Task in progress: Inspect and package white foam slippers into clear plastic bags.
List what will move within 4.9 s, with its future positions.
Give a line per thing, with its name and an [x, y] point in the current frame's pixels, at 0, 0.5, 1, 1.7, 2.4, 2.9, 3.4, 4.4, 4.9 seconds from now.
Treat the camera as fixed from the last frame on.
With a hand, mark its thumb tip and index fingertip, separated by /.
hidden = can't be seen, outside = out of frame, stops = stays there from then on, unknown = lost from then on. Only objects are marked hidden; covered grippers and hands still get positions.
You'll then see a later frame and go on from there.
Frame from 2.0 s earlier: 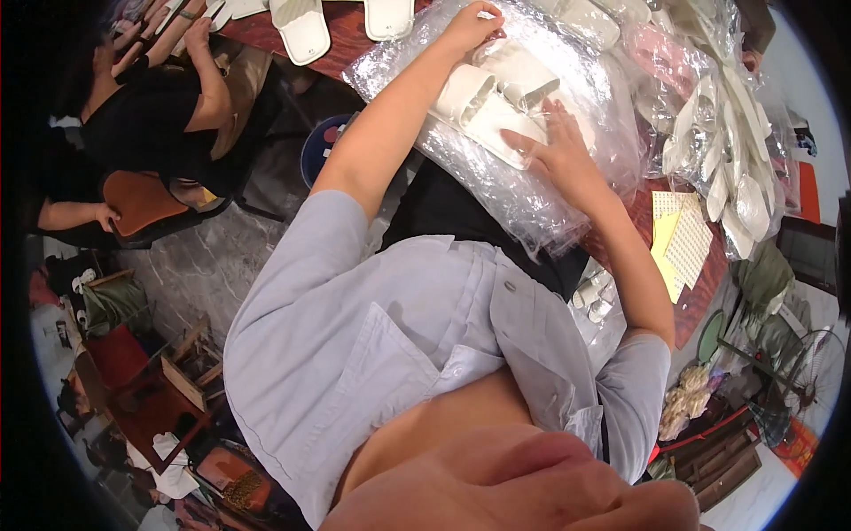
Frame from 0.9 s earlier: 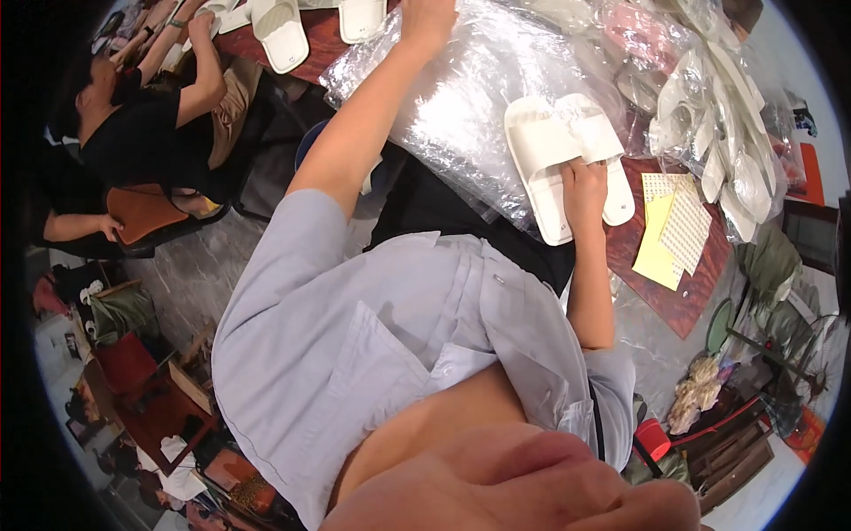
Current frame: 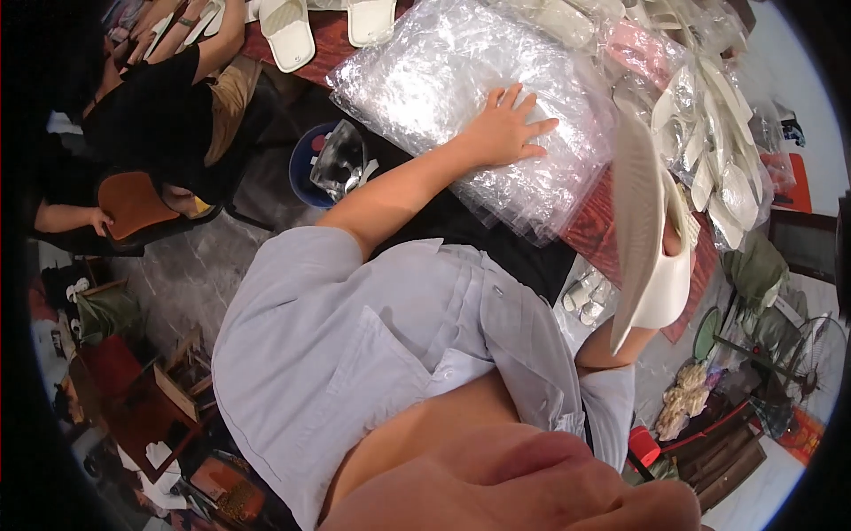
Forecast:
white foam slipper: [636, 219] [524, 100] [497, 97] [512, 86] stops
white foam slipper: [672, 259] [583, 104] [567, 110] [566, 122] stops
left hand: [540, 153]/[550, 123] [519, 107]/[522, 94] [486, 57]/[489, 36] [495, 85]/[512, 84] [481, 97]/[493, 81] [471, 117]/[456, 101] [460, 101]/[459, 100] [470, 97]/[478, 87] [473, 107]/[485, 82]
right hand: [631, 214]/[644, 181] [542, 107]/[542, 95] [550, 132]/[541, 113] [556, 153]/[553, 143] [589, 157]/[588, 148] [567, 180]/[572, 174] [563, 182]/[568, 176] [566, 186]/[571, 181] [560, 182]/[569, 174]

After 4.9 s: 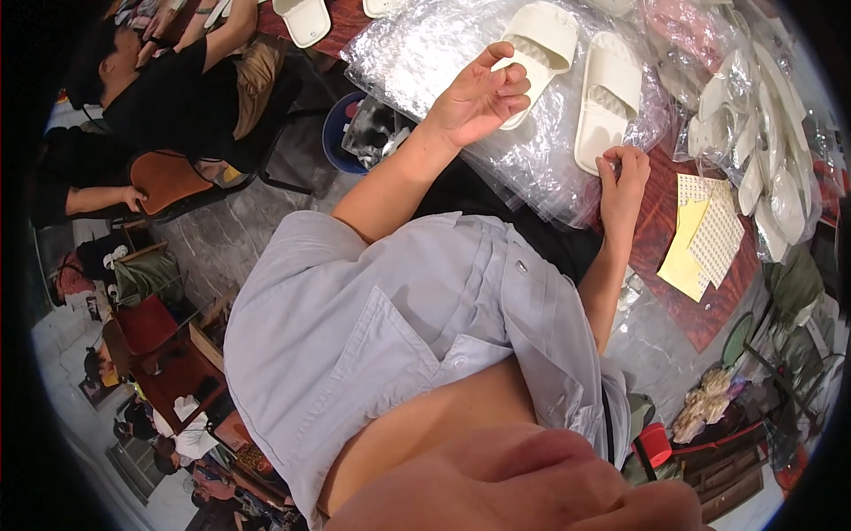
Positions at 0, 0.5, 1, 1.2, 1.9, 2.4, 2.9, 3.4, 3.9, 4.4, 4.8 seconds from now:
white foam slipper: [535, 60] [535, 60] [535, 60] [535, 60] [521, 54] [564, 48] [569, 46] outside hidden hidden hidden
white foam slipper: [608, 101] [608, 101] [608, 101] [608, 101] [608, 70] [641, 66] [635, 45] outside hidden hidden hidden
heap of white foam slippers: [335, 8] [335, 8] [335, 8] [335, 8] [335, 8] [335, 8] [335, 8] [335, 8] [335, 8] outside outside
left hand: [498, 78]/[513, 50] [543, 117]/[545, 102] [548, 121]/[550, 106] [530, 99]/[534, 74] [501, 52]/[502, 33] [527, 83]/[530, 42] [560, 161]/[575, 124] [559, 167]/[582, 133] [553, 165]/[574, 128] outside outside
right hand: [601, 164]/[610, 156] [605, 162]/[611, 156] [598, 166]/[611, 157] [597, 168]/[610, 157] [546, 105]/[547, 65] [600, 77]/[618, 63] [615, 62]/[628, 47] unknown

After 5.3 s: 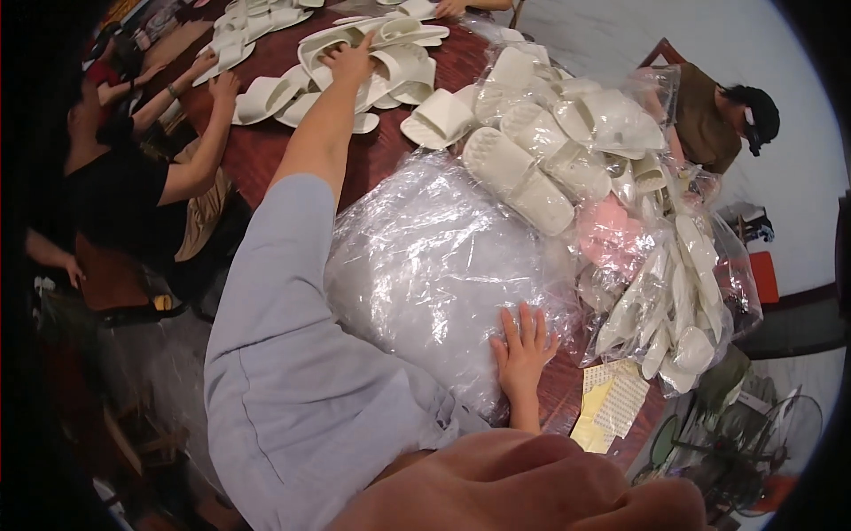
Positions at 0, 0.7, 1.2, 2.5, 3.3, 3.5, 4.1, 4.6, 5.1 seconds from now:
white foam slipper: hidden hidden hidden [663, 317] [439, 306] stops
white foam slipper: hidden hidden hidden [699, 255] [473, 248] stops
clear plastic bag: hidden hidden hidden [689, 305] [478, 294] [476, 302] [474, 303] [475, 301] [490, 315]
heap of white foam slippers: [366, 66] [304, 130] stops
left hand: [374, 63]/[375, 33] [484, 302]/[523, 283] [484, 369]/[510, 339] [498, 374]/[521, 346] [497, 381]/[522, 358] [490, 398]/[518, 392] [513, 395]/[526, 358] [511, 399]/[521, 360] [526, 390]/[536, 365]
right hand: [497, 342]/[508, 314] [490, 325]/[503, 300] [516, 333]/[519, 310] [723, 342]/[730, 306] [565, 349]/[562, 337] [571, 320]/[560, 301] [528, 364]/[529, 361] [548, 351]/[559, 326] [584, 367]/[599, 357]

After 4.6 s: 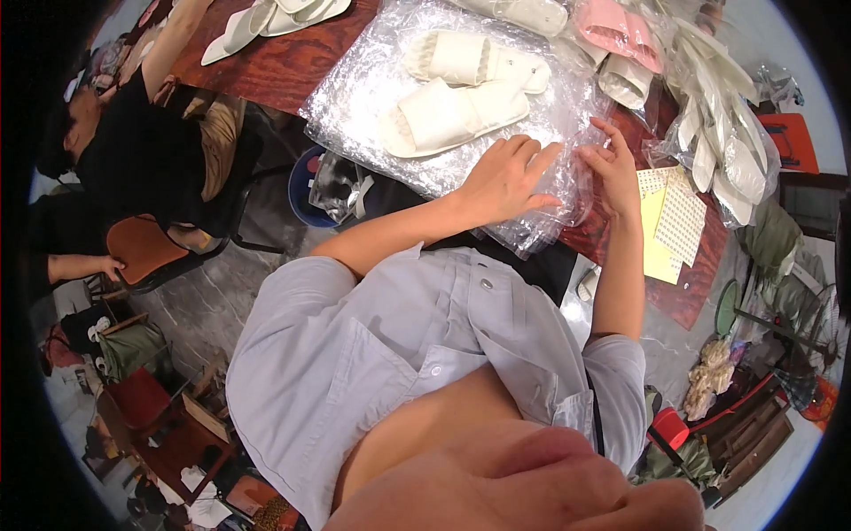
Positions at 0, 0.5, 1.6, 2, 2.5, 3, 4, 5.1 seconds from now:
white foam slipper: [455, 117] [455, 117] [454, 126] [445, 123] [492, 132] [519, 172] [537, 139] [451, 110]
white foam slipper: [476, 61] [476, 61] [482, 69] [477, 65] [560, 103] [570, 132] [587, 134] [516, 90]
clear plastic bag: [492, 106] [507, 105] [499, 107] [491, 103] [499, 111] [506, 120] [497, 112] [406, 90]
left hand: [556, 204]/[555, 156] [568, 181]/[570, 148] [439, 48]/[443, 27] [419, 55]/[414, 44] [395, 39]/[397, 32] [548, 159]/[574, 113] [528, 147]/[515, 87] [529, 141]/[524, 98]
right hand: [584, 151]/[590, 126] [626, 155]/[638, 143] [541, 154]/[498, 125] [460, 125]/[437, 111] [520, 138]/[517, 119] [516, 162]/[510, 149] [545, 138]/[547, 131] [493, 111]/[484, 96]

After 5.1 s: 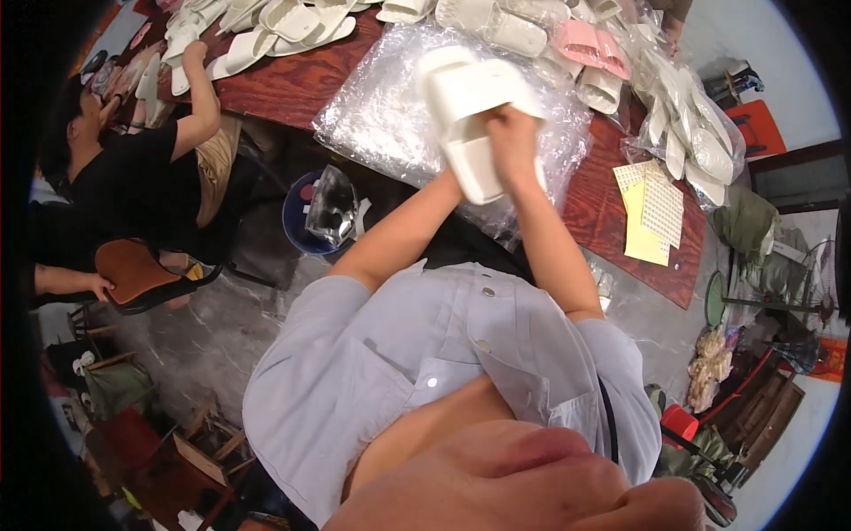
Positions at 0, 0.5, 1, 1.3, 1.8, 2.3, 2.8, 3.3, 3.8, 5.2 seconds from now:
white foam slipper: [461, 122] [526, 131] [530, 131] [531, 139] [523, 146] [524, 143] stops
white foam slipper: [516, 106] [581, 148] [577, 143] [577, 147] [576, 158] [577, 153] [577, 153] [577, 153] [577, 153] [575, 125]
left hand: [524, 155]/[518, 117] [500, 134]/[496, 99] [526, 117]/[538, 85] [554, 127]/[569, 101] [544, 140]/[558, 111] [548, 146]/[560, 117] [547, 136]/[549, 109] [556, 134]/[553, 107] [553, 133]/[554, 110] [464, 112]/[464, 82]
right hand: [496, 125]/[488, 113] [540, 129]/[544, 126] [551, 150]/[539, 124] [562, 164]/[551, 142] [576, 206]/[579, 201] [574, 210]/[578, 208] [575, 209]/[581, 206] [593, 185]/[595, 178] [525, 180]/[533, 171] [533, 154]/[546, 143]

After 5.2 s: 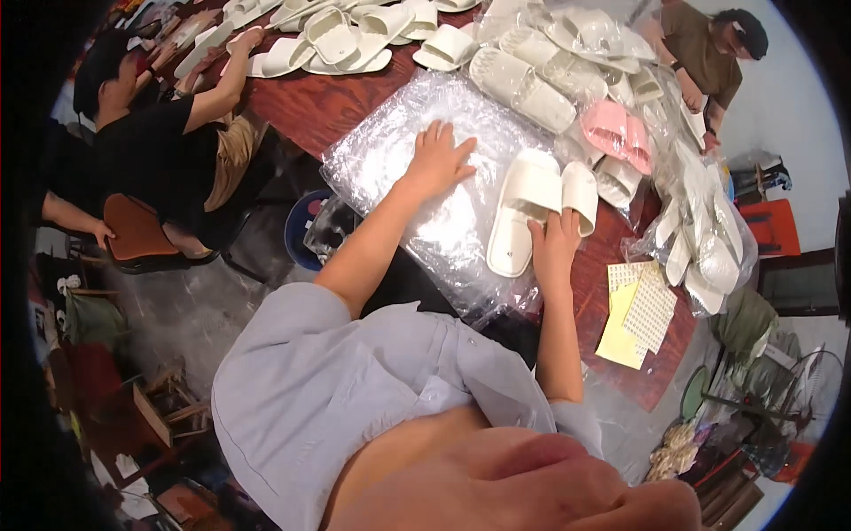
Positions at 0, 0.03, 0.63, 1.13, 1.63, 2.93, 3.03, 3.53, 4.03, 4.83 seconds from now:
white foam slipper: [521, 212] [524, 213] [576, 208] [435, 25] hidden hidden hidden hidden hidden hidden
white foam slipper: [578, 206] [580, 207] [636, 210] [484, 8] hidden hidden hidden hidden hidden hidden
white foam slipper: [598, 42] [598, 42] [598, 42] [598, 42] [589, 39] [474, 196] [477, 200] [497, 211] [474, 212] [474, 217]
white foam slipper: hidden hidden hidden hidden hidden [498, 159] [498, 163] [514, 166] [494, 165] [494, 152]
clear plastic bag: [605, 36] [605, 36] [605, 36] [605, 36] [604, 24] [490, 188] [498, 192] [526, 203] [513, 208] [492, 198]
left hand: [470, 172]/[477, 141] [470, 173]/[477, 142] [527, 265]/[546, 222] [524, 270]/[542, 234] [517, 268]/[535, 230] [501, 259]/[507, 236] [513, 253]/[520, 217] [501, 256]/[512, 222] [492, 281]/[502, 257] [440, 143]/[431, 135]
right hand: [530, 228]/[545, 219] [531, 231]/[547, 222] [591, 230]/[605, 231] [453, 30]/[456, 6] [611, 48]/[600, 8] [471, 237]/[480, 220] [536, 235]/[550, 211] [567, 213]/[561, 198] [492, 208]/[478, 185] [487, 201]/[477, 192]

